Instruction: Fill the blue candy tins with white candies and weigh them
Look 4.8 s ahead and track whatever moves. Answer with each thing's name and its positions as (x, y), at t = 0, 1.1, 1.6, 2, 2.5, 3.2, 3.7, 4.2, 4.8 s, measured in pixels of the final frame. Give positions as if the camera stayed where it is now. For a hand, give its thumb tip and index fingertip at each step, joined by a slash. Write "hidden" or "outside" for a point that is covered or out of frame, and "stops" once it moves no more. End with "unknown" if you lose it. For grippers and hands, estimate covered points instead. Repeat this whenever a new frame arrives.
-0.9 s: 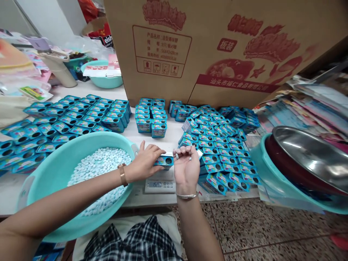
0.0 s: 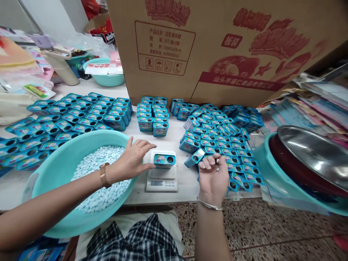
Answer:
blue candy tin: (164, 160) (145, 127) stops
blue candy tin: (192, 136) (192, 136) (194, 135) (182, 138) (168, 157) (165, 159) stops
blue candy tin: (189, 145) (189, 145) (193, 143) (181, 149) (163, 166) (103, 166) (81, 160) (65, 161) (87, 170)
handful of white candies: (216, 167) (224, 172) (223, 175) (228, 179) (219, 177) (203, 161) (149, 173) (95, 184) (178, 156)
left hand: (156, 165)/(158, 148) (147, 129)/(146, 119) (192, 149)/(196, 132) (183, 156)/(184, 139) (156, 173)/(169, 159) (108, 171)/(106, 152) (85, 161)/(74, 147) (67, 162)/(57, 149) (90, 171)/(87, 156)
right hand: (225, 155)/(218, 158) (229, 161)/(225, 164) (228, 162)/(224, 165) (232, 166)/(229, 169) (222, 166)/(221, 169) (206, 148)/(203, 150) (91, 202)/(97, 189) (83, 178)/(85, 183) (183, 136)/(178, 145)

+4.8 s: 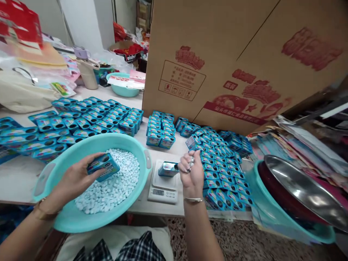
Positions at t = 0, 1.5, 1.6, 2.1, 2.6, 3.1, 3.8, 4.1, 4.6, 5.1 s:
blue candy tin: (103, 167) (111, 175) stops
handful of white candies: (190, 164) (191, 159) (190, 159) (191, 158) (192, 157) (192, 158) (198, 160) (193, 161) (198, 160) (193, 160)
left hand: (107, 168)/(105, 154) (114, 184)/(115, 163) (114, 184)/(115, 163) (114, 185)/(114, 164) (114, 186)/(115, 165) (114, 186)/(115, 165) (114, 187)/(115, 163) stops
right hand: (195, 148)/(190, 155) (202, 147)/(194, 153) (200, 147)/(193, 153) (201, 147)/(194, 153) (201, 147)/(194, 153) (200, 148)/(193, 153) (206, 150)/(199, 156) (202, 151)/(194, 156) (205, 151)/(198, 157) (201, 151)/(194, 156)

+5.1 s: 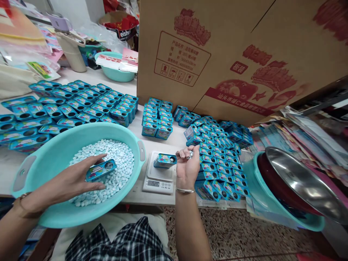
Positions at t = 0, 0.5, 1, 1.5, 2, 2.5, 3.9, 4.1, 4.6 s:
blue candy tin: (165, 161) (165, 161) (165, 161) (165, 161) (173, 160) (166, 159) (150, 134) stops
blue candy tin: (101, 170) (101, 170) (101, 170) (101, 170) (101, 170) hidden (146, 145) (170, 157) (172, 159)
handful of white candies: (190, 154) (213, 161) (215, 183) (216, 186) (220, 183) (226, 186) (202, 176) (201, 175) (202, 168)
left hand: (104, 183)/(106, 156) (101, 177)/(104, 150) (155, 215)/(166, 208) (152, 207)/(162, 205) (182, 158)/(189, 149) (171, 162)/(175, 145) (146, 151)/(148, 140) (169, 161)/(170, 155) (144, 156)/(139, 125)
right hand: (199, 144)/(191, 150) (222, 152)/(217, 159) (225, 175)/(220, 181) (223, 178)/(220, 184) (229, 175)/(224, 181) (235, 177)/(230, 183) (209, 166)/(206, 172) (209, 165)/(205, 170) (209, 157)/(204, 162)

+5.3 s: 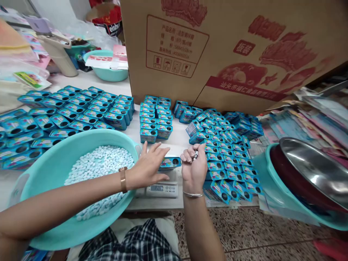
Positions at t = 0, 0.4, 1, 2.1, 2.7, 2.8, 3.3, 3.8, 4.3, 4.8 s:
blue candy tin: (170, 163) (170, 162) (170, 164) (174, 164) (176, 171) (176, 171) (176, 171) (174, 164) stops
handful of white candies: (195, 154) (192, 154) hidden hidden hidden (201, 177) (231, 187) (205, 163) (199, 153) (214, 168)
left hand: (169, 177)/(171, 150) (175, 170)/(176, 156) (149, 164)/(150, 142) (167, 162)/(168, 166) (204, 178)/(200, 181) (211, 172)/(206, 173) (159, 161)/(157, 150) (168, 172)/(173, 154) (168, 170)/(172, 151) (173, 173)/(177, 151)
right hand: (206, 142)/(196, 148) (202, 143)/(193, 150) (248, 165)/(245, 173) (216, 159)/(209, 166) (202, 158)/(200, 164) (206, 161)/(207, 169) (238, 176)/(237, 183) (216, 150)/(208, 157) (209, 140)/(201, 148) (237, 168)/(235, 177)

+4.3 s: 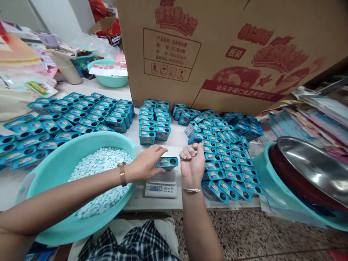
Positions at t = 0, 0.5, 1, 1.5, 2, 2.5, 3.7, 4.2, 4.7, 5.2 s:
blue candy tin: (167, 163) (168, 163) (150, 143) (145, 143) stops
blue candy tin: (198, 163) (198, 163) (198, 163) (203, 162) (179, 164) (169, 168) (168, 167) (167, 167) (164, 168) (162, 170)
handful of white candies: (194, 152) (210, 167) (225, 182) (228, 183) (230, 186) (218, 184) (206, 173) (188, 160) (175, 164) hidden
left hand: (165, 170)/(169, 151) (170, 172)/(174, 151) (151, 145)/(151, 143) (204, 172)/(201, 147) (174, 168)/(180, 160) (161, 167)/(164, 136) (157, 163)/(177, 166) (171, 176)/(169, 165) unknown
right hand: (204, 140)/(196, 147) (233, 167)/(230, 175) (234, 171)/(231, 178) (234, 172)/(230, 179) (235, 176)/(232, 183) (224, 172)/(222, 179) (211, 164)/(210, 170) (198, 149)/(192, 155) (191, 149)/(183, 155) (227, 167)/(229, 175)

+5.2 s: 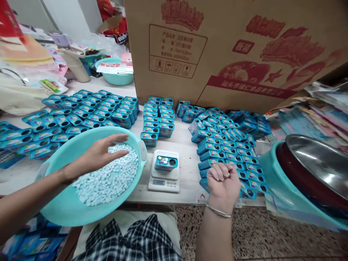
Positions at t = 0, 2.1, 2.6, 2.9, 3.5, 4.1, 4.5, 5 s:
blue candy tin: (166, 163) (166, 163) (162, 163) (159, 164) (167, 163) (164, 134) stops
right hand: (231, 162)/(232, 170) (177, 156)/(175, 147) (168, 161)/(161, 153) (163, 171)/(152, 161) (178, 170)/(178, 153) (168, 139)/(166, 129) (108, 179)/(112, 162) (111, 191)/(110, 176)

